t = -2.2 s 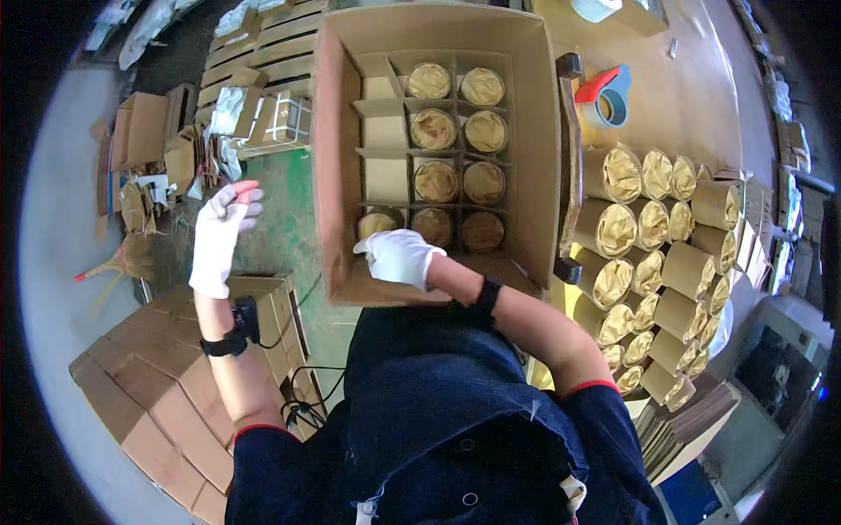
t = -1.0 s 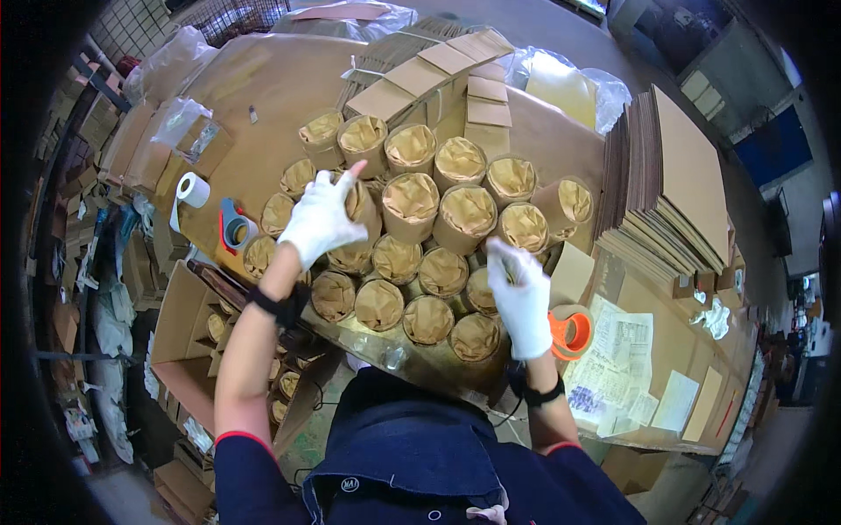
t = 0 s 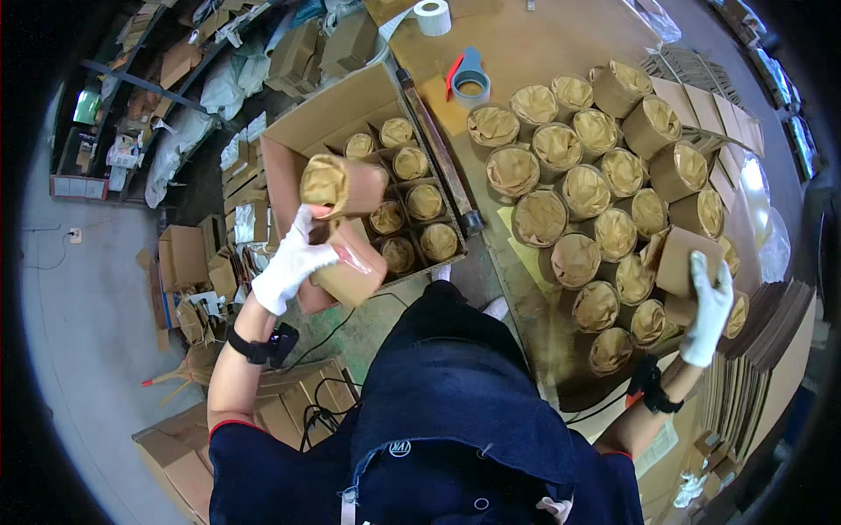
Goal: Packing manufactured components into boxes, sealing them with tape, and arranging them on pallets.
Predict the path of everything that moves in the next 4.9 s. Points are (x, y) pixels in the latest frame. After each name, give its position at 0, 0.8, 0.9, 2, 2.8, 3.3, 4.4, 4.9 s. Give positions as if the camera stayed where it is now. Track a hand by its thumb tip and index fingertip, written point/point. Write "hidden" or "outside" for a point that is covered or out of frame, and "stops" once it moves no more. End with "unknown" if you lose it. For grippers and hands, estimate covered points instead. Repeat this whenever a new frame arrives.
paper-wrapped cylinder in cardboard sleeve: (351, 264) (344, 228) stops
paper-wrapped cylinder in cardboard sleeve: (342, 186) (325, 197) (329, 196) (341, 193) stops
paper-wrapped cylinder in cardboard sleeve: (685, 262) (416, 195) (409, 192) (327, 161) stops
left hand: (346, 256)/(336, 213) (339, 182)/(332, 166) (338, 182)/(331, 163) (312, 277)/(307, 279) (278, 296)/(274, 288) (246, 213)/(237, 204) (237, 233)/(242, 230) (250, 235)/(251, 230)
right hand: (698, 265)/(711, 258) (412, 187)/(418, 171) (402, 187)/(406, 171) (320, 233)/(323, 229) (230, 327)/(235, 324) (249, 218)/(253, 217) (252, 214)/(257, 209) (256, 225)/(261, 227)

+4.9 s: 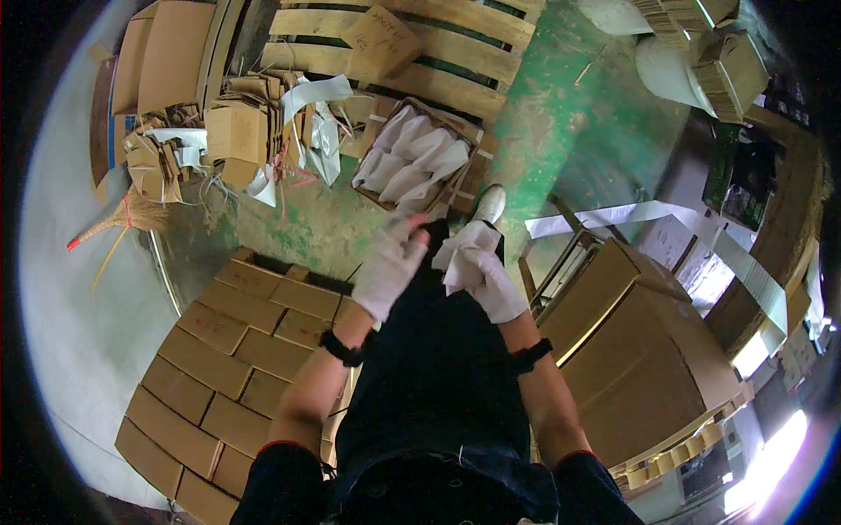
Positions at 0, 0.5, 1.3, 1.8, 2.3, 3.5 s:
white wrapped packet: (463, 253) (469, 242) (546, 309) (699, 427) (686, 351) hidden
white wrapped packet: hidden (380, 163) (534, 280) (597, 413) (675, 451) hidden
left hand: (422, 241)/(423, 221) (386, 189)/(384, 160) (545, 308)/(564, 277) (625, 407)/(631, 374) (700, 443)/(682, 419) (297, 116)/(318, 118)
right hand: (465, 252)/(457, 238) (468, 240)/(469, 227) (533, 320)/(543, 297) (702, 436)/(706, 416) (692, 355)/(680, 356) (750, 426)/(759, 407)

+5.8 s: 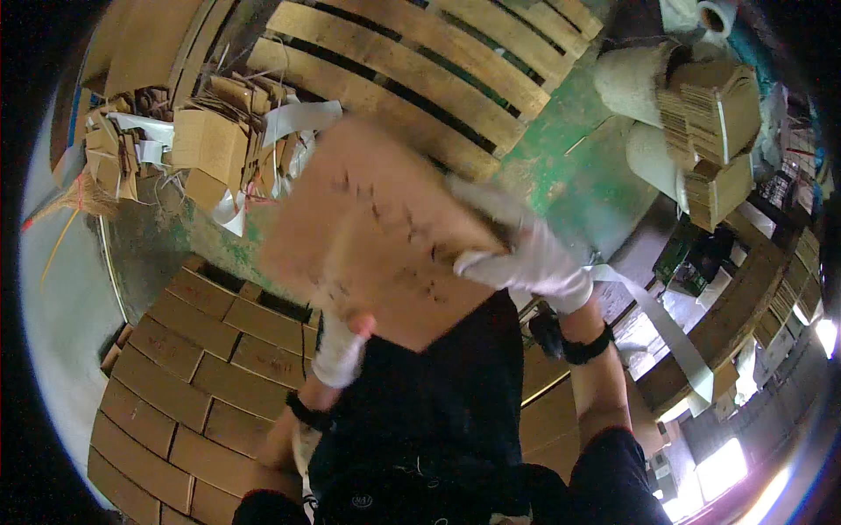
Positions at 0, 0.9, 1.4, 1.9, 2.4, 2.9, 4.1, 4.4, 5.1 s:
small cardboard box lid with handwriting: (378, 236) (426, 263) (430, 438) (446, 522) (457, 483) (432, 478) (209, 251) (206, 159) (206, 145)
left hand: (366, 319)/(343, 281) (358, 231)/(373, 230) (326, 389)/(333, 358) outside outside outside (186, 373)/(185, 361) (189, 274)/(188, 257) (396, 294)/(405, 297)
right hand: (452, 267)/(444, 186) (473, 276)/(475, 265) (482, 450)/(475, 447) outside outside outside (209, 399)/(198, 382) (217, 368)/(216, 345) (462, 240)/(478, 242)

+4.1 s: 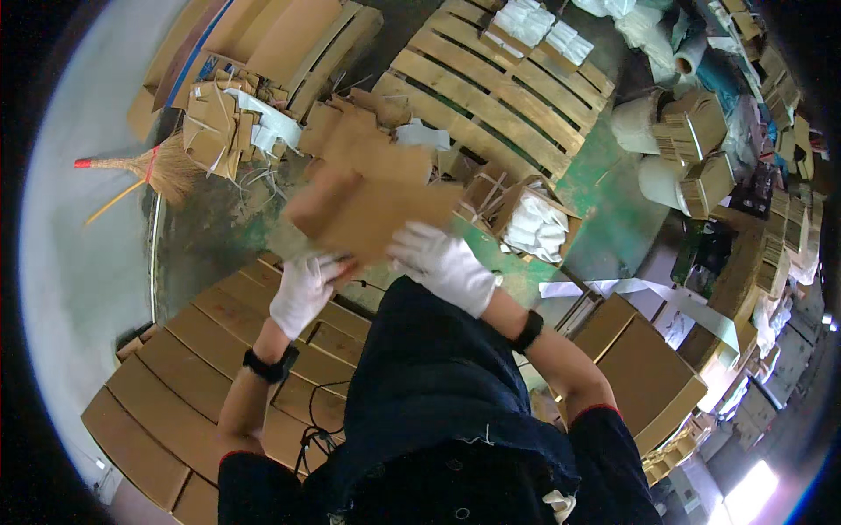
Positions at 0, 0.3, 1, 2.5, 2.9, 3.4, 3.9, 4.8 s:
small cardboard box lid with handwriting: (371, 197) (344, 148) (335, 138) stops
white wrapped packet: hidden hidden hidden hidden hidden hidden (547, 230) (676, 421)
bunch of white wrapped packets: hidden hidden hidden hidden hidden hidden (526, 219) (659, 380)
left hand: (340, 279)/(351, 262) (341, 215)/(348, 199) (511, 243)/(512, 252) (527, 205)/(527, 196) (529, 210)/(531, 200) (524, 214)/(522, 194) (530, 226)/(529, 216) (678, 374)/(655, 362)
right hand: (405, 267)/(397, 252) (400, 257)/(398, 243) (551, 207)/(558, 212) (542, 229)/(549, 219) (546, 225)/(556, 220) (544, 228)/(545, 222) (541, 236)/(549, 227) (675, 423)/(675, 414)

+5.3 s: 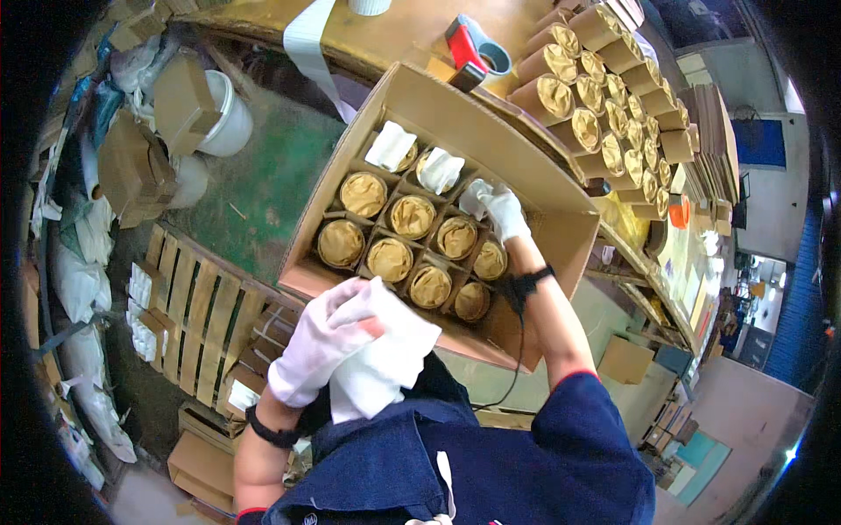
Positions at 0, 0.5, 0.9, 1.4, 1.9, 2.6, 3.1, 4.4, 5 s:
bunch of white wrapped packets: (382, 354) (409, 296) (413, 305) (410, 332) (444, 316) (480, 226) hidden hidden hidden
bunch of white wrapped packets: hidden hidden hidden hidden hidden hidden hidden (271, 396) (257, 438)
left hand: (384, 326)/(381, 291) (414, 247)/(416, 242) (413, 253)/(416, 259) (435, 281)/(433, 250) (436, 270)/(445, 250) (400, 376)/(405, 357) (268, 413)/(261, 407) (269, 394)/(269, 393) (236, 427)/(251, 412)
right hand: (478, 189)/(477, 186) (516, 220)/(510, 216) (464, 210)/(467, 209) (494, 261)/(491, 258) (444, 297)/(436, 291) (478, 235)/(486, 230) (270, 425)/(273, 422) (259, 382)/(259, 375) (250, 372)/(250, 351)

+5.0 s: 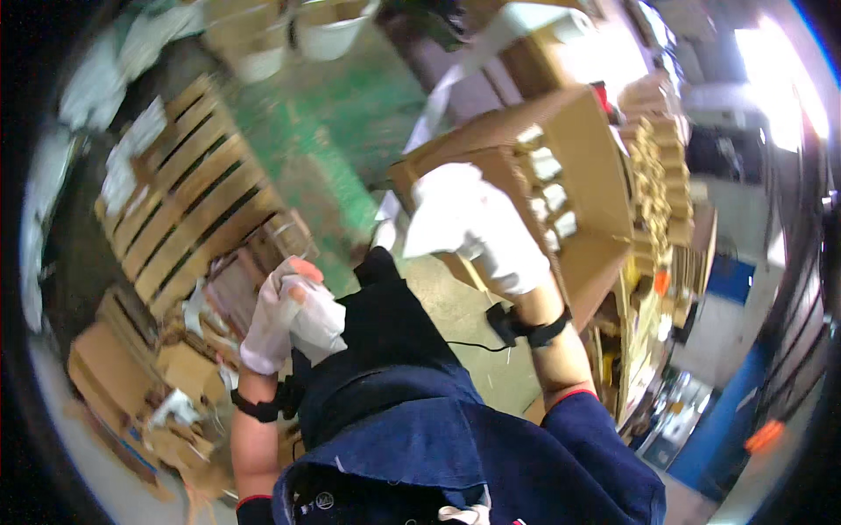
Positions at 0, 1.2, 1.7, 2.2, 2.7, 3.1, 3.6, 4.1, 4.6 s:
white wrapped packet: (438, 213) hidden hidden (580, 230) hidden hidden hidden hidden hidden
white wrapped packet: hidden (558, 239) (560, 226) (562, 211) hidden hidden hidden hidden hidden
bunch of white wrapped packets: (317, 319) (549, 227) (552, 232) (509, 190) hidden hidden hidden hidden hidden
bunch of white wrapped packets: hidden hidden hidden hidden hidden hidden (266, 300) (264, 300) (286, 282)
left hand: (305, 288)/(315, 282) (570, 200)/(566, 189) (553, 201)/(556, 195) (551, 254)/(556, 246) (276, 330)/(270, 321) (262, 310)/(259, 310) (265, 312)/(256, 309) (266, 299)/(265, 289) (267, 286)/(262, 243)
right hand: (464, 200)/(439, 189) (544, 244)/(539, 260) (569, 216)/(548, 231) (510, 189)/(509, 198) (659, 229)/(646, 231) (283, 339)/(272, 332) (275, 300)/(280, 290) (268, 290)/(269, 291) (298, 288)/(296, 278)

